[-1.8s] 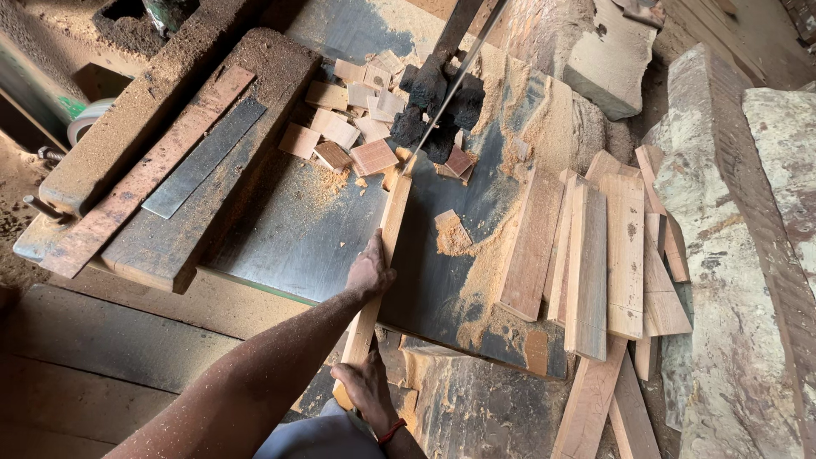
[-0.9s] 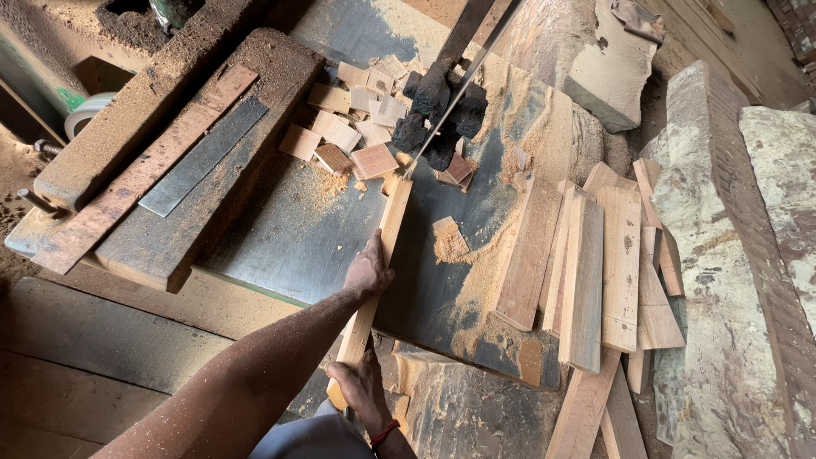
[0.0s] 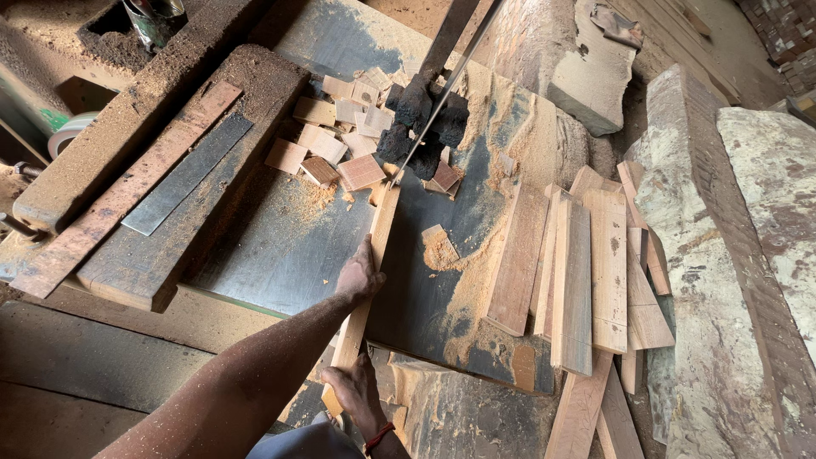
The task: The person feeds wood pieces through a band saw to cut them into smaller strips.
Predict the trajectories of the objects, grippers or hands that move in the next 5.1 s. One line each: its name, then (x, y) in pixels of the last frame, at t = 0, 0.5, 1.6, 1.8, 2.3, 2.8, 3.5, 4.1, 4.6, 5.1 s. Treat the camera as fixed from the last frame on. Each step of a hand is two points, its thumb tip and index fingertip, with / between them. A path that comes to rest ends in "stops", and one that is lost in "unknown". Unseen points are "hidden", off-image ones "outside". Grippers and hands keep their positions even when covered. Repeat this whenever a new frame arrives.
long light wooden plank: (361, 300) (360, 298) (362, 296) (362, 297) (364, 296) (364, 297) (362, 304) (363, 297) (358, 306) (358, 353)
left hand: (379, 277)/(362, 232) (380, 274)/(363, 229) (382, 266)/(363, 227) (382, 266)/(364, 226) (382, 264)/(366, 225) (384, 264)/(366, 225) (381, 276)/(360, 237) (381, 263)/(363, 226) (378, 278)/(359, 239) (378, 311)/(350, 281)
right hand: (325, 372)/(334, 382) (322, 368)/(350, 357) (328, 361)/(351, 346) (328, 361)/(352, 342) (329, 356)/(349, 348) (328, 356)/(339, 355) (324, 372)/(361, 352) (328, 354)/(339, 365) (322, 376)/(336, 363) (383, 404)/(330, 407)

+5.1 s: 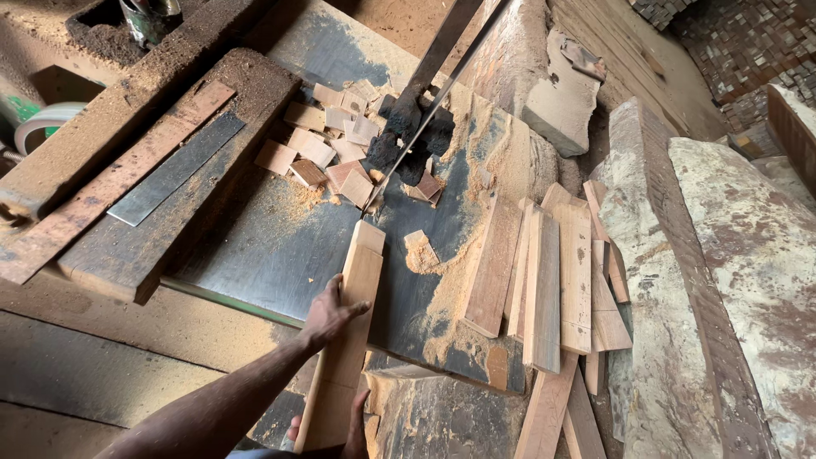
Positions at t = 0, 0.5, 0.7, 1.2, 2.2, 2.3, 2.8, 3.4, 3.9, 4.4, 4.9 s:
long light wooden plank: (343, 344) (332, 339) (331, 333) (324, 315) (330, 301) (331, 301) (331, 295) (332, 287) (334, 277) stops
left hand: (363, 304)/(336, 275) (352, 309)/(335, 261) (352, 302)/(337, 258) (349, 288)/(330, 242) (354, 277)/(338, 229) (353, 277)/(337, 231) (354, 271)/(339, 226) (355, 264)/(338, 220) (356, 257)/(340, 213) stops
right hand: (368, 392)/(314, 396) (342, 389)/(298, 397) (333, 381)/(312, 379) (317, 371)/(316, 357) (324, 347)/(316, 343) (324, 346)/(316, 343) (323, 340)/(320, 337) (326, 326)/(315, 329) (325, 317)/(309, 322) stops

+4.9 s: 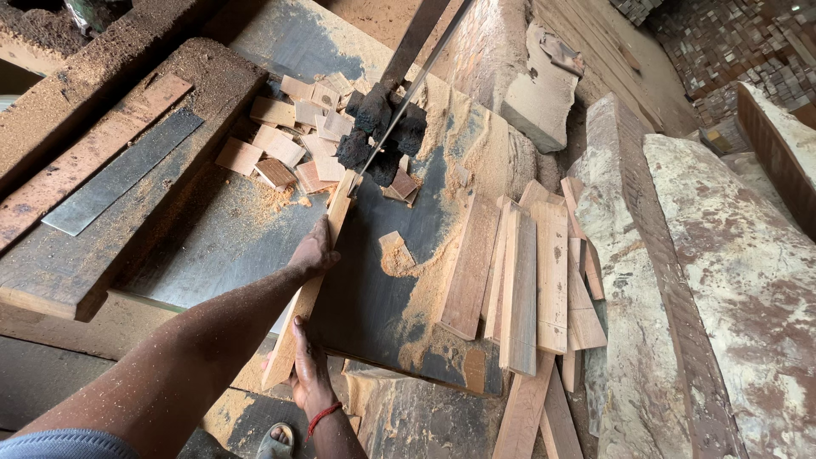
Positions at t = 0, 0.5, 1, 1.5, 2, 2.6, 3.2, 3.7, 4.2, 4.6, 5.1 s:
long light wooden plank: (311, 280) (317, 331) (314, 330) (311, 324) (314, 320) (315, 317) (315, 310) (315, 307) (317, 303) stops
left hand: (335, 256)/(319, 212) (342, 301)/(322, 257) (337, 300)/(318, 252) (335, 296)/(317, 249) (339, 292)/(318, 245) (340, 287)/(321, 241) (341, 280)/(322, 234) (343, 275)/(323, 231) (344, 272)/(325, 229) (342, 268)/(324, 225) (341, 265)/(324, 222)
right hand: (300, 321)/(290, 329) (313, 376)/(291, 389) (307, 375)/(285, 389) (305, 371)/(285, 383) (309, 364)/(288, 376) (309, 359)/(287, 371) (309, 350)/(290, 360) (309, 343)/(291, 355) (312, 338)/(296, 348) (312, 338)/(308, 342) (311, 334)/(298, 343)

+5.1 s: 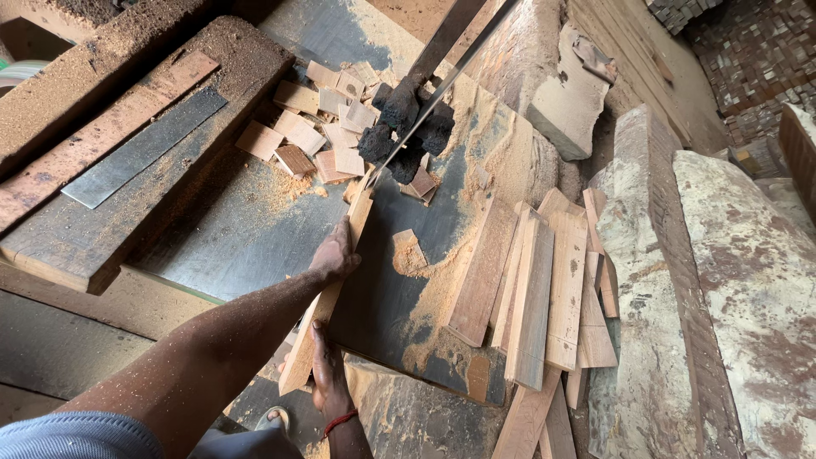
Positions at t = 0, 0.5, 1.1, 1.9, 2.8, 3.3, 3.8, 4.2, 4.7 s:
long light wooden plank: (326, 291) (324, 294) (312, 326) (313, 338) (311, 289) (301, 308) (306, 300) (308, 292) (311, 284)
left hand: (353, 257)/(339, 213) (350, 261)/(336, 218) (344, 293)/(325, 243) (330, 317)/(321, 279) (329, 267)/(312, 223) (323, 291)/(305, 244) (329, 285)/(316, 235) (330, 278)/(316, 228) (332, 270)/(320, 222)
right hand: (319, 324)/(306, 332) (316, 327)/(301, 332) (309, 371)/(281, 383) (304, 389)/(285, 386) (303, 336)/(303, 324) (289, 361)/(293, 342) (291, 348)/(293, 332) (293, 340)/(294, 328) (297, 328)/(298, 320)

